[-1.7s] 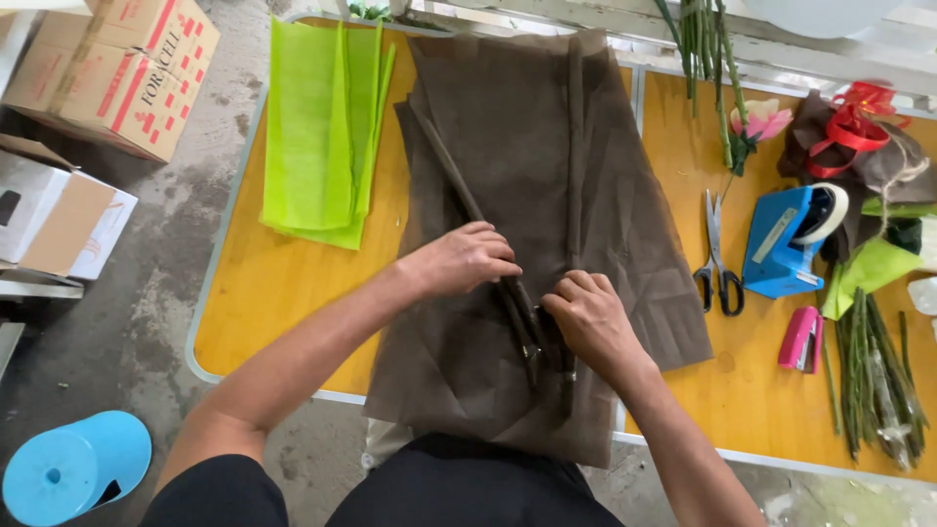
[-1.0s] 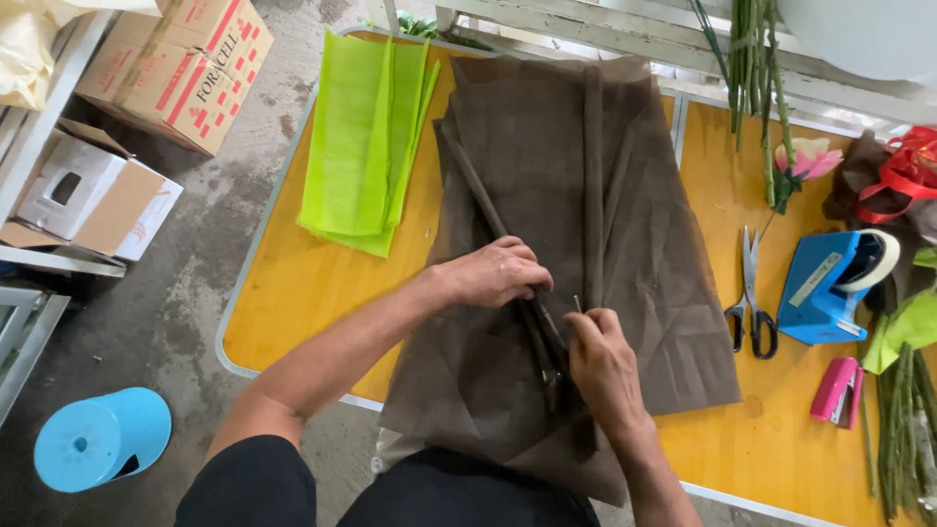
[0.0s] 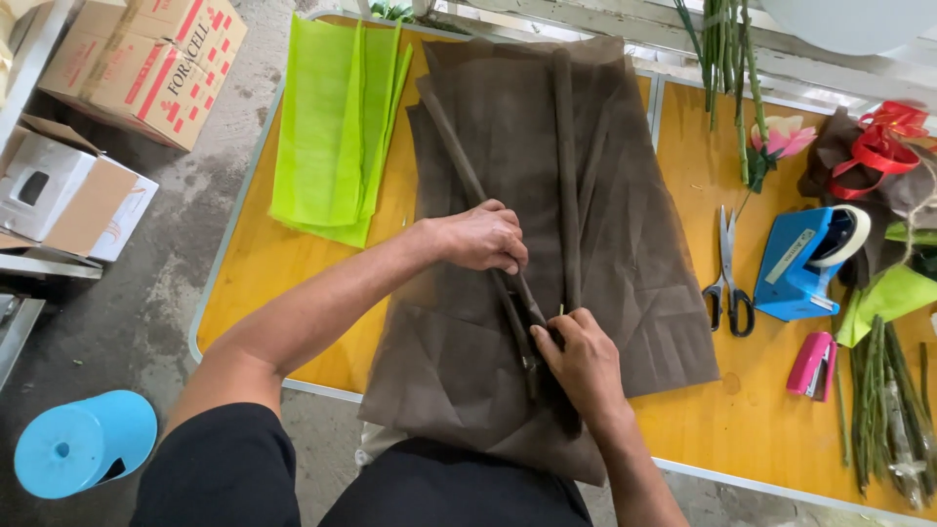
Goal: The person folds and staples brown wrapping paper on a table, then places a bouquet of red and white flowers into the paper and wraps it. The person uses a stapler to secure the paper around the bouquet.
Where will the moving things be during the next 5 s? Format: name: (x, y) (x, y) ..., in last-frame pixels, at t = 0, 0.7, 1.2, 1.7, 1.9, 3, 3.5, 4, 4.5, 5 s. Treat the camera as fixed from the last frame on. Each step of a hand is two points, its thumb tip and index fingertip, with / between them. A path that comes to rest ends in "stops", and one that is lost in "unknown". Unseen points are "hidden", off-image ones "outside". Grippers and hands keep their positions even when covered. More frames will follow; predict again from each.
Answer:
brown paper cone with rolled edges: (527, 190) (531, 186) (516, 193) (520, 186) (532, 186) (540, 211) (550, 216) (536, 213) (504, 195) (406, 195)
short thin stem stick: hidden hidden (598, 290) hidden hidden (604, 268) (603, 268) (562, 283) (507, 283) (412, 301)
left hand: (515, 276)/(513, 268) (531, 270)/(523, 259) (520, 272)/(526, 277) (526, 266)/(523, 263) (526, 267)/(519, 264) (527, 271)/(530, 272) (517, 265)/(527, 256) (518, 263)/(524, 258) (479, 256)/(490, 248) (392, 276)/(383, 264)
right hand: (535, 331)/(549, 326) (549, 344)/(567, 337) (565, 308)/(577, 312) (567, 275)/(576, 252) (570, 280)/(576, 256) (572, 287)/(586, 263) (571, 285)/(585, 261) (574, 305)/(560, 287) (531, 294)/(523, 295) (438, 308)/(430, 312)

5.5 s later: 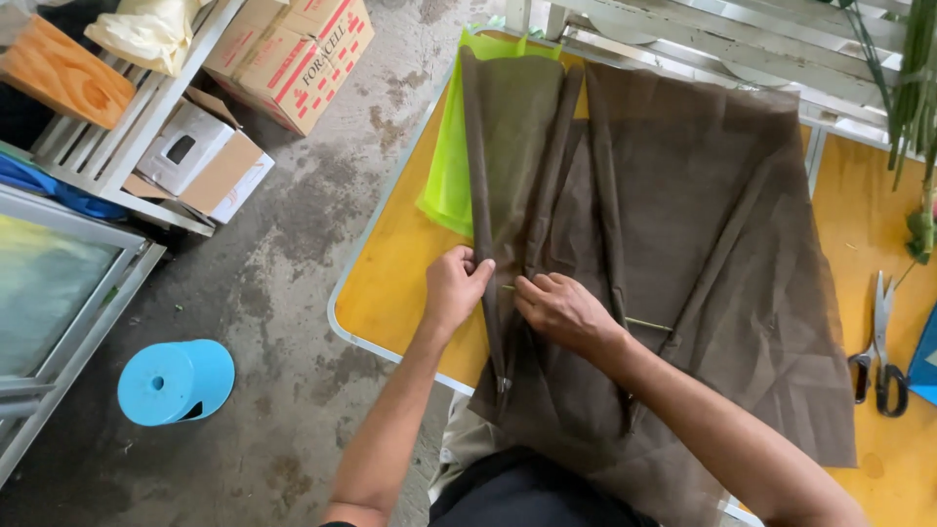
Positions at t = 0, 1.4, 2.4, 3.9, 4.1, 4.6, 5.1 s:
brown paper cone with rolled edges: (509, 205) (510, 195) (508, 197) (516, 208) (517, 200) (517, 198) (521, 178)
short thin stem stick: (508, 287) (512, 268) (491, 248) (513, 281) (511, 276) (510, 275) (520, 267)
left hand: (491, 266)/(479, 264) (512, 309)/(491, 274) (512, 306)/(487, 278) (509, 324)/(485, 326) (501, 314)/(486, 317) (500, 321)/(489, 303) (511, 312)/(504, 297)
right hand: (527, 295)/(528, 303) (528, 294)/(513, 285) (507, 266)/(502, 252) (535, 304)/(532, 286) (520, 312)/(536, 281) (525, 310)/(526, 280) (539, 309)/(530, 293)

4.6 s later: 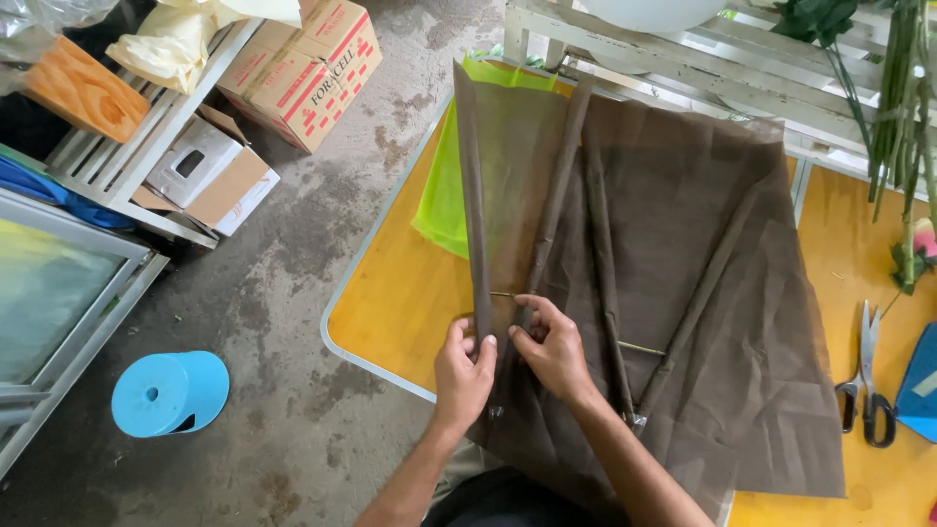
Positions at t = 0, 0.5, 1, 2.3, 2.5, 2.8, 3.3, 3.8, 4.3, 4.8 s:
brown paper cone with rolled edges: (509, 220) (514, 201) (514, 208) stops
short thin stem stick: (641, 348) (641, 348) (641, 348) (633, 321) (646, 306) (724, 356) (735, 346) (723, 344) (653, 314) (645, 323)
left hand: (490, 340)/(480, 322) (501, 331)/(495, 316) (509, 328)/(503, 313) (654, 429)/(650, 413) (651, 393)/(645, 386) (675, 336)/(673, 335) (659, 349)/(669, 328) (656, 353)/(650, 326) (646, 363)/(637, 322) (607, 295)/(588, 294)
right hand: (516, 330)/(518, 300) (529, 329)/(521, 313) (521, 324)/(517, 306) (655, 328)/(653, 330) (656, 318)/(655, 314) (743, 356)/(758, 338) (725, 363)/(712, 347) (712, 361)/(702, 343) (670, 337)/(658, 328) (657, 336)/(658, 340)

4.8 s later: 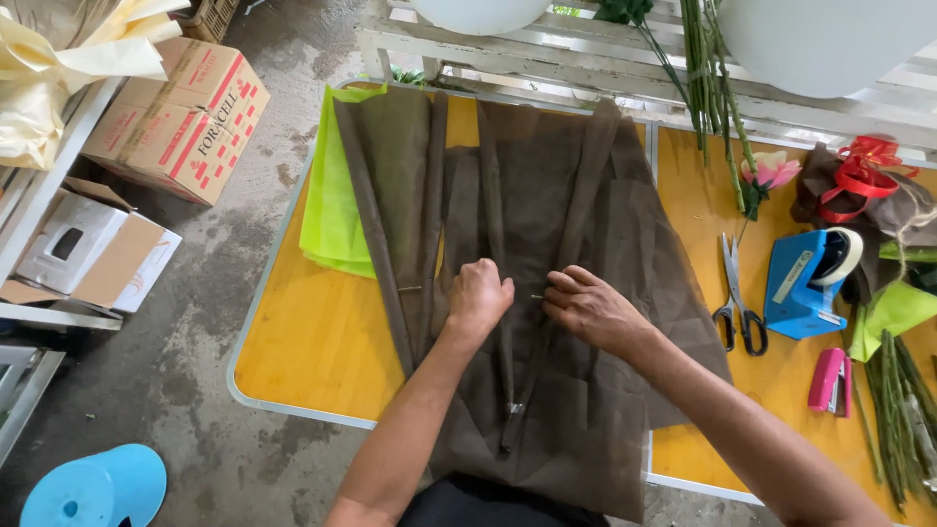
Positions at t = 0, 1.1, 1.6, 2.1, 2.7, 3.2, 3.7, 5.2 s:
brown paper cone with rolled edges: (531, 234) (539, 235) (544, 232) (540, 229) (540, 224) (538, 226) (542, 231) (556, 228)
short thin stem stick: (537, 297) (539, 298) (540, 297) (546, 259) (549, 246) (567, 208) (543, 270) (562, 279)
left hand: (507, 281)/(491, 283) (493, 266)/(507, 270) (505, 292)/(517, 288) (516, 294)/(517, 287) (517, 286)/(538, 281) (522, 294)/(557, 304) (509, 292)/(523, 302) (566, 333)/(548, 324)
right hand: (547, 307)/(550, 310) (549, 312)/(546, 308) (549, 314)/(547, 308) (552, 309)/(552, 270) (559, 282)/(557, 255) (576, 234)/(570, 224) (559, 278)/(563, 282) (580, 297)/(566, 289)

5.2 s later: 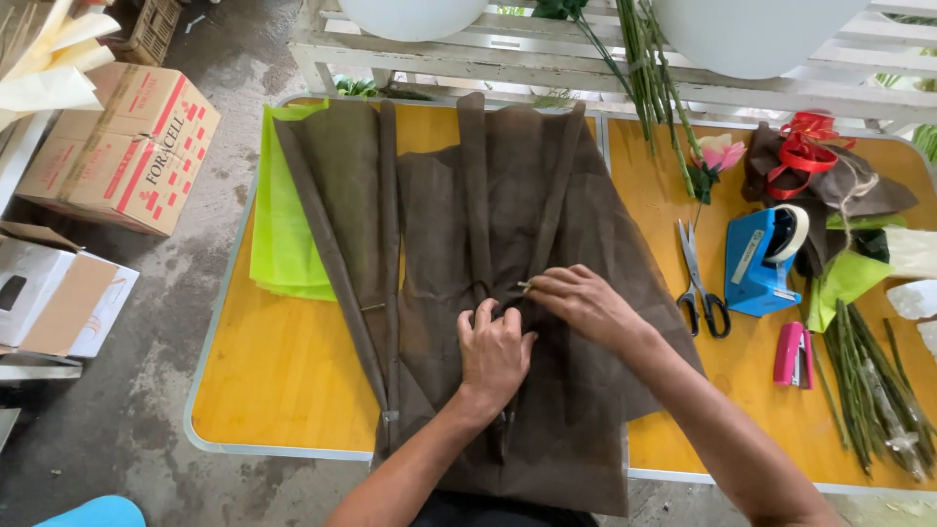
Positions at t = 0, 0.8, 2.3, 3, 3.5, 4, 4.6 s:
brown paper cone with rolled edges: (512, 234) (504, 237) (501, 232) (502, 233) (502, 235) (535, 228) (535, 228)
short thin stem stick: (523, 285) (506, 291) (479, 296) (479, 302) (502, 303) stops
left hand: (534, 338)/(515, 331) (470, 339)/(488, 338) (476, 345)/(511, 353) (476, 344)/(513, 353) (484, 352)/(511, 347) (364, 361)/(360, 348) (369, 361)/(358, 373)
right hand: (542, 302)/(528, 295) (521, 307)/(519, 301) (498, 302)/(494, 296) (497, 308)/(491, 304) (496, 287)/(492, 284) (436, 350)/(426, 339) (385, 386)/(374, 367)

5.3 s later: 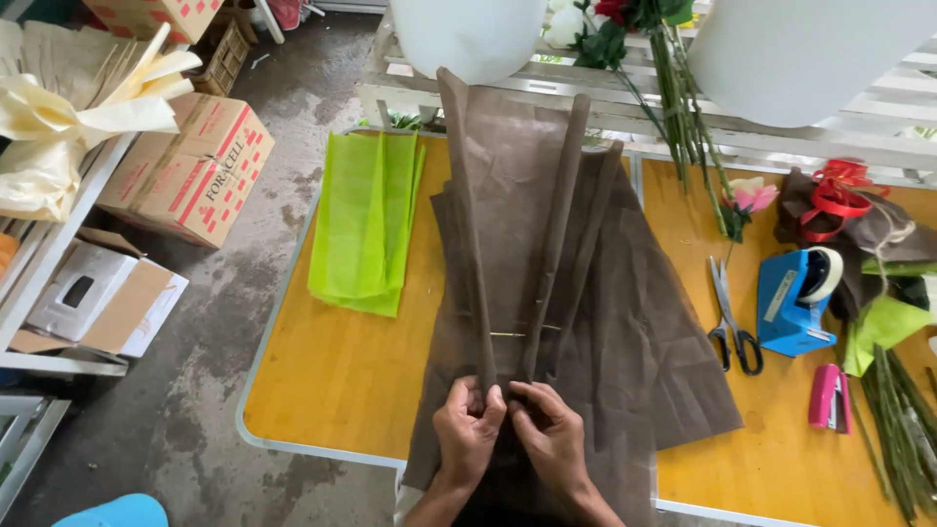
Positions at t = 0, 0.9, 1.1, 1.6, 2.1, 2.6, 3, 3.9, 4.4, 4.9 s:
brown paper cone with rolled edges: (512, 263) (536, 263) (535, 262) (532, 268) (532, 268) (532, 268) (533, 275) (531, 278) (519, 287) (504, 298)
bouquet of red and white flowers: (666, 62) (666, 62) (666, 62) (656, 34) (661, 22) (683, 62) (626, 207) (581, 234) (557, 235) (523, 261)
short thin stem stick: (507, 334) (535, 327) (534, 326) (534, 326) (534, 326) (534, 326) (534, 326) hidden hidden hidden
left hand: (498, 390)/(492, 390) (529, 370)/(516, 364) (527, 367)/(509, 359) (452, 380)/(443, 370) (460, 375)/(454, 366) (462, 376)/(465, 370) (520, 358)/(504, 360) (527, 364)/(511, 349) (506, 361)/(509, 350) (497, 361)/(497, 353)
right hand: (513, 405)/(511, 387) (558, 376)/(563, 354) (632, 268)/(641, 247) (655, 96)/(674, 79) (655, 83)/(674, 79) (671, 102)/(687, 80) (598, 300)/(613, 275) (559, 319)/(573, 298) (537, 310)/(563, 284) (508, 356)/(529, 323)

